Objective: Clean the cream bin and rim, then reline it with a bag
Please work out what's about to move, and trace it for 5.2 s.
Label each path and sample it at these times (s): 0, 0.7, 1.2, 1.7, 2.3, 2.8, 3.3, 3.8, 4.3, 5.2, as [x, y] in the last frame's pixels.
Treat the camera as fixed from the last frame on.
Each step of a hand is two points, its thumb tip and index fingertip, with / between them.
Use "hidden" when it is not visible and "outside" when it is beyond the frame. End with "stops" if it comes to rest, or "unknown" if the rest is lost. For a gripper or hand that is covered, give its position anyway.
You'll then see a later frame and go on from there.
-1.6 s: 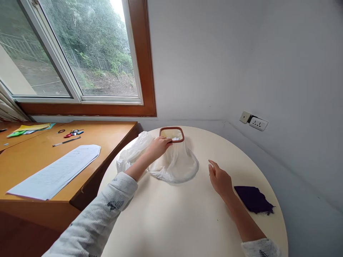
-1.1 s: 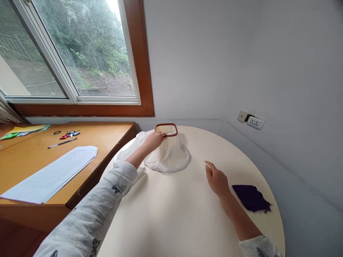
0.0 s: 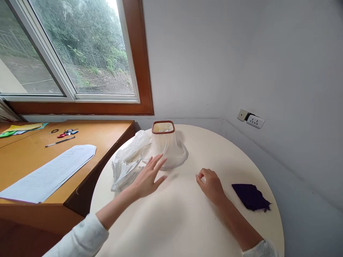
purple cloth: [251, 197] [251, 197] [251, 197] [251, 197] [251, 197] [251, 197] [251, 197] [251, 197] [175, 176] [152, 173]
left hand: [166, 175]/[168, 158] [166, 199]/[171, 179] unknown

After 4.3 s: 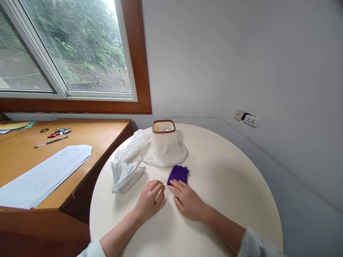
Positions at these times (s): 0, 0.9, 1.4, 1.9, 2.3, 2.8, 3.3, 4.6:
cream plastic bin: [165, 140] [165, 140] [165, 140] [165, 140] [165, 140] [165, 140] [165, 140] [172, 145]
brown bin rim: [164, 126] [164, 126] [164, 126] [164, 126] [164, 126] [164, 126] [164, 126] [172, 131]
white bin bag with crumpled paper: [166, 151] [166, 151] [166, 151] [166, 151] [166, 151] [166, 151] [166, 151] [172, 158]
purple cloth: [178, 176] [146, 171] stops
left hand: [162, 190]/[166, 192] [173, 206]/[178, 187] unknown
right hand: [175, 196]/[168, 185] [193, 205]/[187, 187] unknown

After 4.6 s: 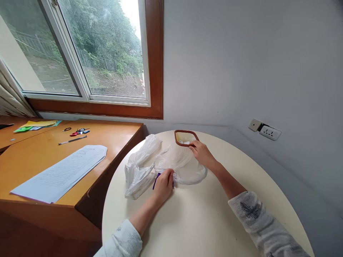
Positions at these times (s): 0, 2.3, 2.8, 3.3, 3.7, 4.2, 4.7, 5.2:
cream plastic bin: [185, 153] [191, 185] [191, 185] [191, 185] [192, 185] [192, 185] [192, 185] [194, 184]
brown bin rim: [186, 138] [193, 164] [193, 163] [194, 162] [194, 162] [195, 163] [193, 161] [231, 149]
white bin bag with crumpled paper: [185, 166] [194, 207] stops
right hand: [191, 146]/[188, 146] [201, 180]/[197, 176] [198, 180]/[195, 180] [199, 178]/[197, 179] [200, 177]/[198, 177] [201, 176]/[198, 179] [200, 179]/[196, 181] [229, 160]/[226, 158]

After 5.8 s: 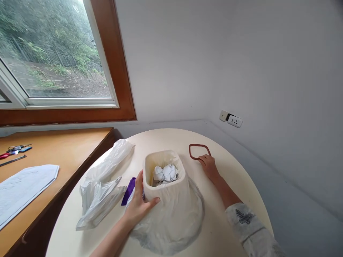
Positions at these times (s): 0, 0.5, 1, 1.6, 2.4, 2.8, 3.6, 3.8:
brown bin rim: [200, 152] [196, 150] [196, 150] [189, 154] [189, 156] [195, 160] [204, 165] [204, 165]
left hand: [158, 195]/[142, 169] [158, 194]/[142, 169] [158, 194]/[142, 169] [158, 195]/[143, 170] [153, 196]/[143, 170] [141, 184]/[142, 173] [142, 189]/[146, 181] [143, 190]/[147, 186]
right hand: [201, 159]/[197, 159] [198, 157]/[194, 157] [198, 157]/[194, 157] [193, 161]/[189, 162] [194, 165]/[189, 164] [198, 168]/[196, 171] [189, 182]/[185, 181] [190, 183]/[186, 183]

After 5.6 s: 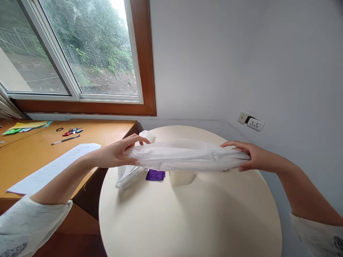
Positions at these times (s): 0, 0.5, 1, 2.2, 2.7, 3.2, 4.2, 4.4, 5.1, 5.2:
white bin bag with crumpled paper: [185, 156] [188, 146] [186, 130] [189, 125] [181, 132] [179, 130] [181, 130] [182, 125] [187, 177] [191, 193]
left hand: [140, 143]/[140, 139] [140, 150]/[141, 147] unknown
right hand: [236, 167]/[222, 148] [234, 138]/[231, 141] [216, 97]/[211, 100] [199, 83]/[201, 84] [205, 139]/[198, 119] [173, 142]/[174, 132] [186, 105]/[184, 104] [192, 102]/[193, 101] [228, 140]/[224, 144] [229, 155]/[230, 162]

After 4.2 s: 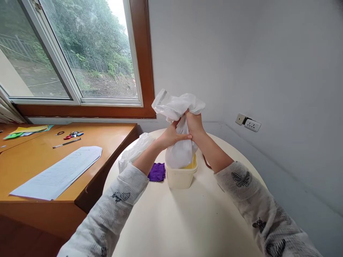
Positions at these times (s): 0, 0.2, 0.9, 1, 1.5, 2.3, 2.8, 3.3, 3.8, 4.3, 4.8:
white bin bag with crumpled paper: [180, 131] [181, 127] [185, 175] [190, 190] [188, 179] [187, 185] [186, 191] [182, 190] [179, 190] [191, 182] [192, 197]
left hand: [193, 136]/[188, 115] [191, 130]/[190, 120] [190, 177]/[195, 184] [191, 196]/[197, 205] [186, 180]/[189, 183] [187, 187]/[188, 188] [185, 199]/[186, 199] [184, 191]/[185, 198] [182, 191]/[192, 178] [181, 188]/[191, 191] [196, 179]/[196, 162]
right hand: [184, 108]/[183, 107] [190, 106]/[190, 104] [223, 140]/[219, 143] [225, 154]/[225, 161] [226, 163]/[228, 164] [223, 161]/[225, 158] [227, 160]/[238, 150] [188, 199]/[183, 168] [212, 183]/[209, 189] [219, 183]/[218, 186] [196, 223]/[193, 220]

